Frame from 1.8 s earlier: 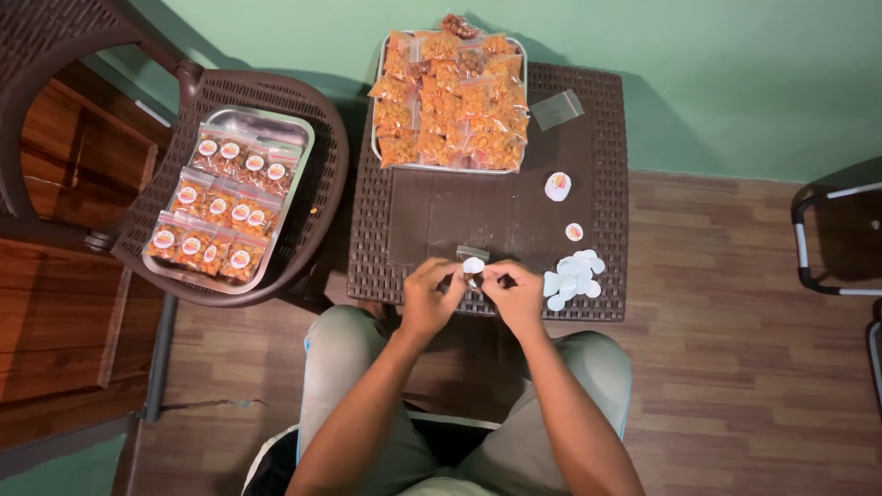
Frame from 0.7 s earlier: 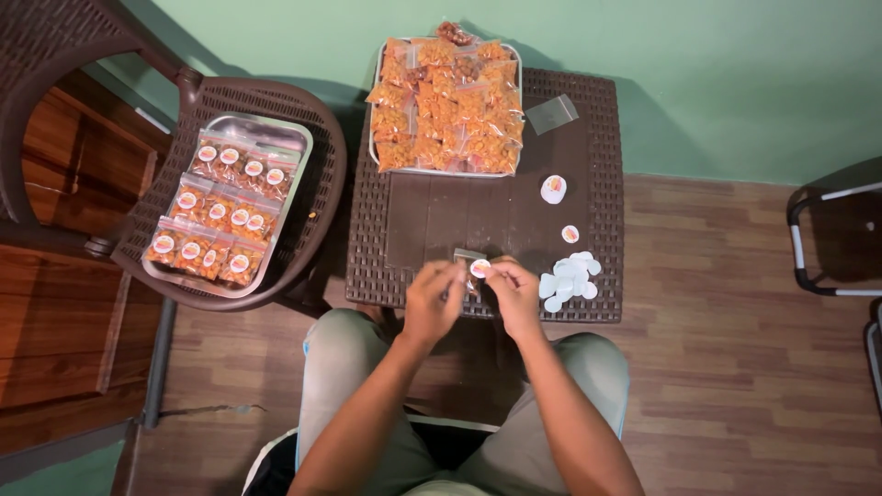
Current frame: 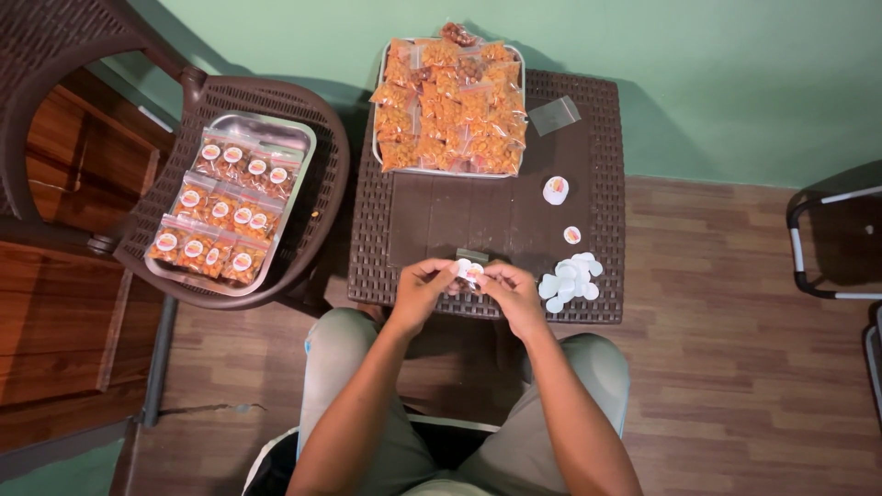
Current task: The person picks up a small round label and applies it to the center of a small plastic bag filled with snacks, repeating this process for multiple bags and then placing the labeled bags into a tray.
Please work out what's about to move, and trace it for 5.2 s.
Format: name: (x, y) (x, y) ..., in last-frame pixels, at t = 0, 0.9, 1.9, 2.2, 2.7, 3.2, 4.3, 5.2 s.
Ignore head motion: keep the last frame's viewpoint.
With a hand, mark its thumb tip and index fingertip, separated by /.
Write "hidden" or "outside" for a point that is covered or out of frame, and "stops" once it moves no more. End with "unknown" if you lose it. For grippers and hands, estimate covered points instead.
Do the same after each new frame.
round printed sticker label: (474, 273) (522, 242) (485, 266) (477, 272) stops
white round backing paper: (462, 267) (505, 276) (540, 273) stops
left hand: (459, 266)/(461, 265) (477, 281)/(476, 270) (468, 275)/(468, 269) (469, 273)/(470, 271) (467, 271)/(469, 272) (463, 274)/(467, 273) (462, 277)/(463, 273) (469, 268)/(452, 261)
right hand: (476, 276)/(476, 277) (512, 273)/(526, 246) (491, 269)/(489, 273) (484, 275)/(481, 282) (481, 278)/(479, 279) (482, 277)/(480, 275) (479, 273)/(479, 273) (486, 262)/(493, 254)

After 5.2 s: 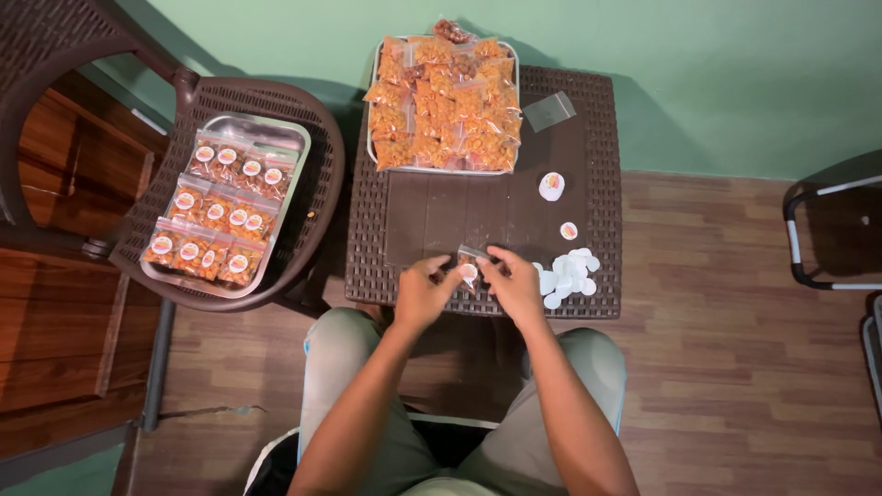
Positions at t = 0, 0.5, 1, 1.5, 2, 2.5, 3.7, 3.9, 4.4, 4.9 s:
round printed sticker label: (467, 273) (468, 278) (466, 276) (460, 269) (459, 272) (463, 268) (464, 266) (460, 271) (347, 249) (258, 169)
small zip bag of brown snacks: (469, 267) (466, 269) (467, 269) (465, 265) (466, 267) (466, 262) (468, 260) (464, 264) (354, 239) (268, 168)
left hand: (465, 267)/(448, 261) (472, 283)/(466, 262) (472, 279)/(455, 245) (460, 267)/(451, 244) (449, 256)/(451, 246) (449, 258)/(451, 247) (447, 257)/(443, 248) (444, 269)/(443, 263) (334, 252)/(327, 247) (252, 179)/(243, 179)
right hand: (481, 261)/(489, 253) (471, 272)/(481, 254) (477, 272)/(485, 269) (464, 277)/(474, 259) (464, 278)/(471, 262) (484, 259)/(474, 259) (482, 258)/(479, 256) (478, 259)/(476, 255) (366, 237)/(369, 226) (280, 158)/(281, 144)

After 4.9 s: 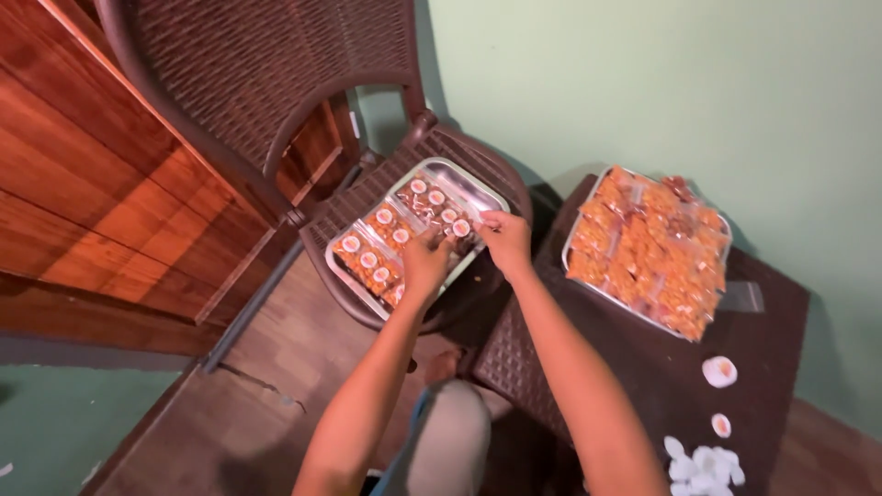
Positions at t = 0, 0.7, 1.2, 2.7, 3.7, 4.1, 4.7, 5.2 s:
small zip bag of brown snacks: (681, 225) (681, 225) (681, 225) (681, 225) (675, 228) (676, 236) (711, 293) (597, 400)
left hand: (455, 235)/(440, 228) (449, 235)/(439, 219) (457, 250)/(443, 234) (563, 440)/(567, 426) (664, 232)/(653, 235) (672, 232)/(658, 235) (724, 306)/(704, 289) (599, 414)/(599, 395)
right hand: (476, 223)/(482, 211) (447, 221)/(460, 202) (465, 241)/(481, 230) (646, 478)/(648, 471) (693, 238)/(698, 237) (681, 237)/(683, 232) (710, 320)/(716, 311) (616, 405)/(620, 394)

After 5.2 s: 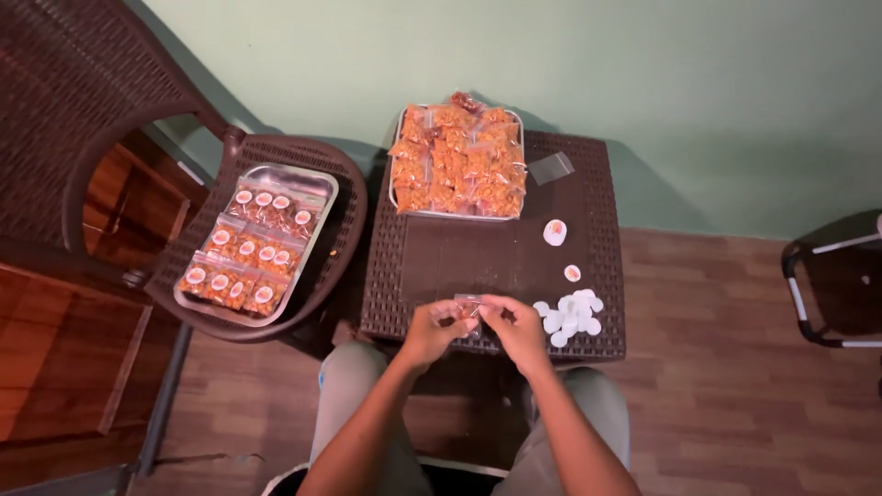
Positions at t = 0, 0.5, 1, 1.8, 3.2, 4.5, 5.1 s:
small zip bag of brown snacks: (469, 313) (478, 310) (478, 300) (477, 298) (477, 291) stops
round printed sticker label: (572, 273) (572, 273) (572, 273) (572, 274) (477, 298) (479, 299) (480, 291)
left hand: (476, 324)/(472, 309) (465, 305)/(465, 298) (468, 313)/(472, 301) (464, 301)/(463, 292) (474, 292)/(478, 304) (480, 293)/(482, 301) (478, 296)/(481, 294)
right hand: (480, 309)/(483, 298) (490, 303)/(489, 299) (480, 322)/(483, 297) (569, 275)/(581, 267) (490, 307)/(486, 302) (484, 308)/(485, 298) (484, 298)/(481, 292)

